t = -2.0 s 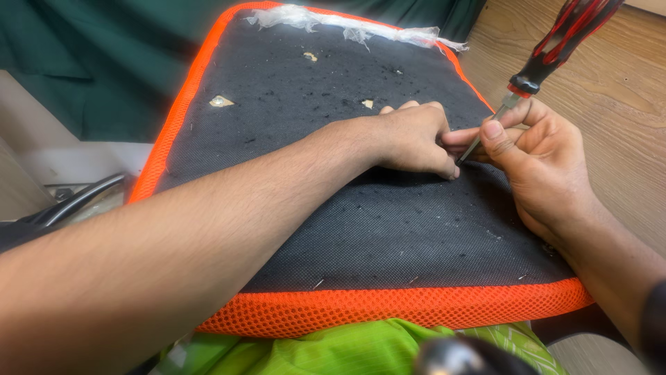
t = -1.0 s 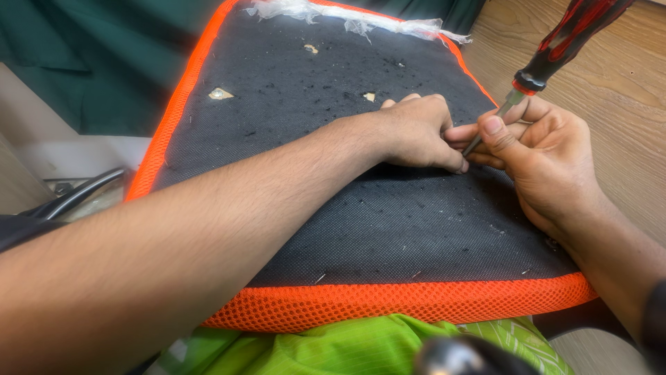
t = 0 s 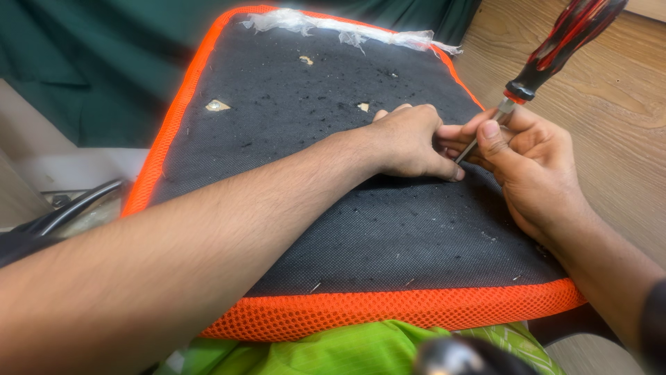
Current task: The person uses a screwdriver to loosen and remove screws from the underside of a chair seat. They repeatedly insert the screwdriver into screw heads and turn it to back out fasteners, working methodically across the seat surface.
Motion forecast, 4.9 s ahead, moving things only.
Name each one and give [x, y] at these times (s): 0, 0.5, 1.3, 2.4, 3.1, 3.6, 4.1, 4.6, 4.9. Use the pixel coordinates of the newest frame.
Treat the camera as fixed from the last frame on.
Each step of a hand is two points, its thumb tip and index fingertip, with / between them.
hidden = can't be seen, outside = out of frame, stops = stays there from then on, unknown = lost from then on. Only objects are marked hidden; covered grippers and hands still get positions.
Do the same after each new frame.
red and black screwdriver: [519, 91] [502, 82] [499, 85] [506, 87] [509, 90] [502, 90] [508, 90] stops
left hand: [459, 181]/[436, 162] [463, 182]/[439, 169] [465, 182]/[436, 166] [465, 182]/[438, 167] [464, 182]/[434, 177] stops
right hand: [480, 124]/[465, 131] [475, 132]/[472, 125] [479, 123]/[485, 111] [478, 121]/[468, 116] [484, 116]/[489, 116] [482, 117]/[486, 117] [485, 116]/[485, 116] [488, 113]/[489, 120] [485, 116]/[487, 121]

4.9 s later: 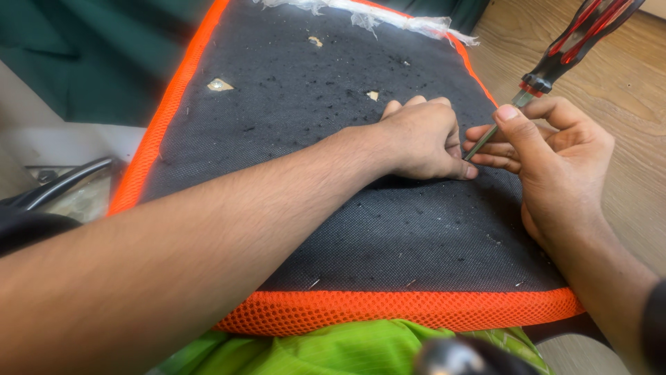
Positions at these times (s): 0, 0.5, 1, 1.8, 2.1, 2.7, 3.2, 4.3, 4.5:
red and black screwdriver: [536, 83] [532, 85] [527, 83] [528, 79] [534, 80] [489, 93] [491, 88] [554, 81] [551, 85]
left hand: [475, 183]/[442, 175] [477, 184]/[446, 170] [470, 178]/[447, 168] [475, 181]/[450, 162] [476, 181]/[447, 161] [478, 177]/[449, 160] [473, 179]/[445, 162] [471, 176]/[443, 167] [470, 172]/[442, 161]
right hand: [506, 111]/[507, 117] [489, 128]/[495, 117] [486, 126]/[492, 125] [487, 126]/[494, 117] [496, 126]/[484, 123] [467, 139]/[473, 128] [476, 132]/[476, 131] [561, 95]/[532, 126] [562, 94]/[536, 131]

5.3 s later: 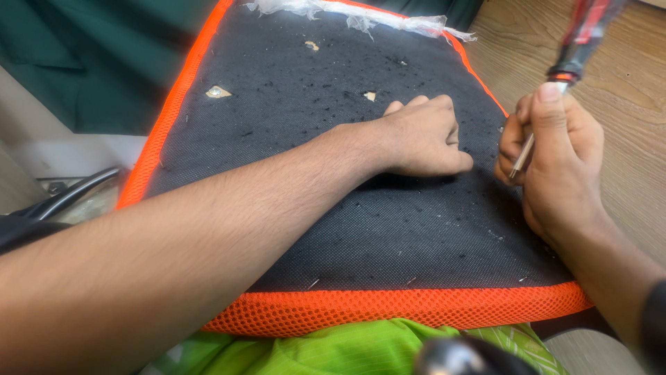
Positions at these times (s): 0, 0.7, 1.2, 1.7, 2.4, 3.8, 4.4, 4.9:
red and black screwdriver: [564, 73] [522, 101] [507, 94] [511, 89] [488, 95] [500, 87] [522, 81] [516, 84]
left hand: [462, 167]/[439, 162] [451, 159]/[439, 158] [455, 174]/[439, 158] [473, 182]/[436, 166] [477, 175]/[451, 162] [475, 174]/[439, 164] [469, 174]/[435, 164] [470, 174]/[440, 165]
right hand: [552, 83]/[522, 115] [483, 119]/[484, 131] [469, 126]/[474, 128] [472, 128]/[480, 123] [465, 134]/[474, 128] [470, 134]/[478, 129] [479, 128]/[487, 121] [481, 127]/[481, 122]

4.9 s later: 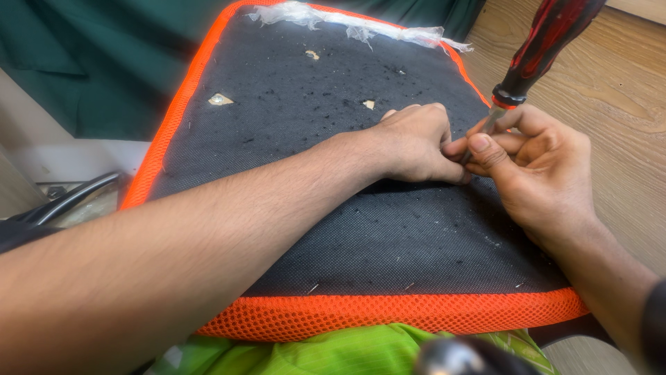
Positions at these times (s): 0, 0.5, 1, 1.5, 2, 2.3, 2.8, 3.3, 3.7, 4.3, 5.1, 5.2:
red and black screwdriver: [508, 97] [516, 91] [514, 93] [520, 102] [508, 99] [508, 98] [512, 97] [534, 99] [529, 95] [506, 100] [503, 92] [507, 94]
left hand: [464, 183]/[435, 173] [461, 182]/[432, 173] [464, 182]/[438, 170] [459, 177]/[439, 160] [468, 182]/[440, 157] [466, 184]/[445, 157] [462, 184]/[440, 163] [463, 183]/[444, 167] [461, 182]/[443, 167] [465, 180]/[449, 168] [461, 181]/[449, 154] [463, 182]/[452, 158]
right hand: [474, 138]/[474, 133] [478, 128]/[487, 129] [479, 130]/[470, 124] [482, 128]/[481, 126] [477, 131]/[468, 130] [479, 129]/[472, 127] [485, 129]/[485, 119] [492, 120]/[496, 112] [492, 124]/[515, 101] [478, 132]/[485, 128] [470, 132]/[475, 125] [472, 129]/[476, 126]

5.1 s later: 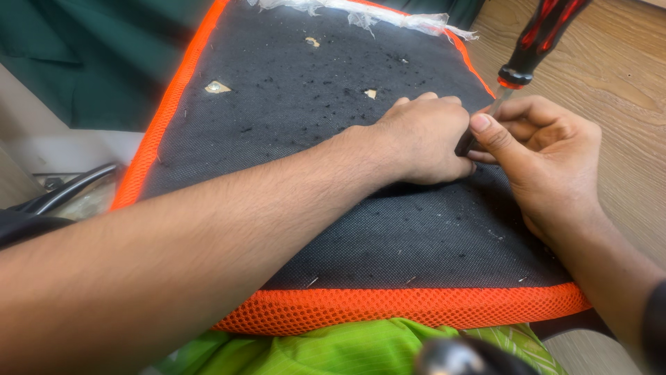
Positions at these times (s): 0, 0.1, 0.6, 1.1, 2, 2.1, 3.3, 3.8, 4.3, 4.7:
red and black screwdriver: [514, 77] [518, 79] [519, 79] [520, 77] [522, 76] [515, 78] [520, 70] [526, 70] [537, 80] [533, 77]
left hand: [467, 171]/[455, 144] [468, 172]/[457, 148] [468, 173]/[448, 154] stops

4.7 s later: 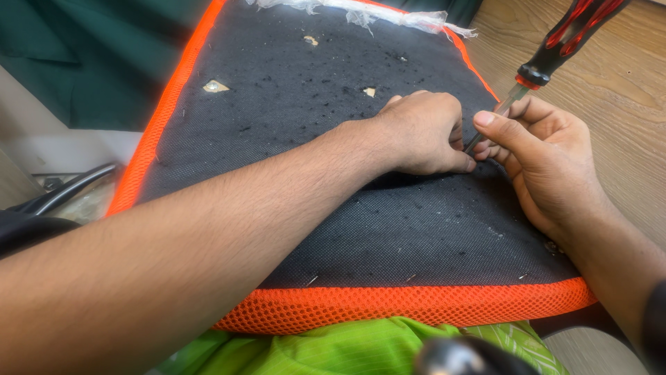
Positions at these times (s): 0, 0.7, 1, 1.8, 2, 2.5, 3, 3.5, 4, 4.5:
red and black screwdriver: [532, 76] [517, 76] [521, 77] [532, 75] [533, 74] [524, 71] [533, 73] [522, 68] stops
left hand: [467, 170]/[447, 156] [467, 169]/[446, 154] [469, 169]/[449, 154] [469, 170]/[447, 156] [468, 169]/[447, 159] [470, 165]/[462, 144] [471, 173]/[450, 158] [470, 171]/[444, 153] [469, 170]/[448, 153] [470, 170]/[450, 157]
right hand: [485, 120]/[488, 118] [478, 126]/[486, 119] [481, 126]/[482, 117] [487, 120]/[489, 118] [487, 118]/[488, 119] [483, 120]/[483, 125] [483, 120]/[489, 119] [484, 117]/[492, 107] [486, 117]/[500, 103] [488, 117]/[495, 110]

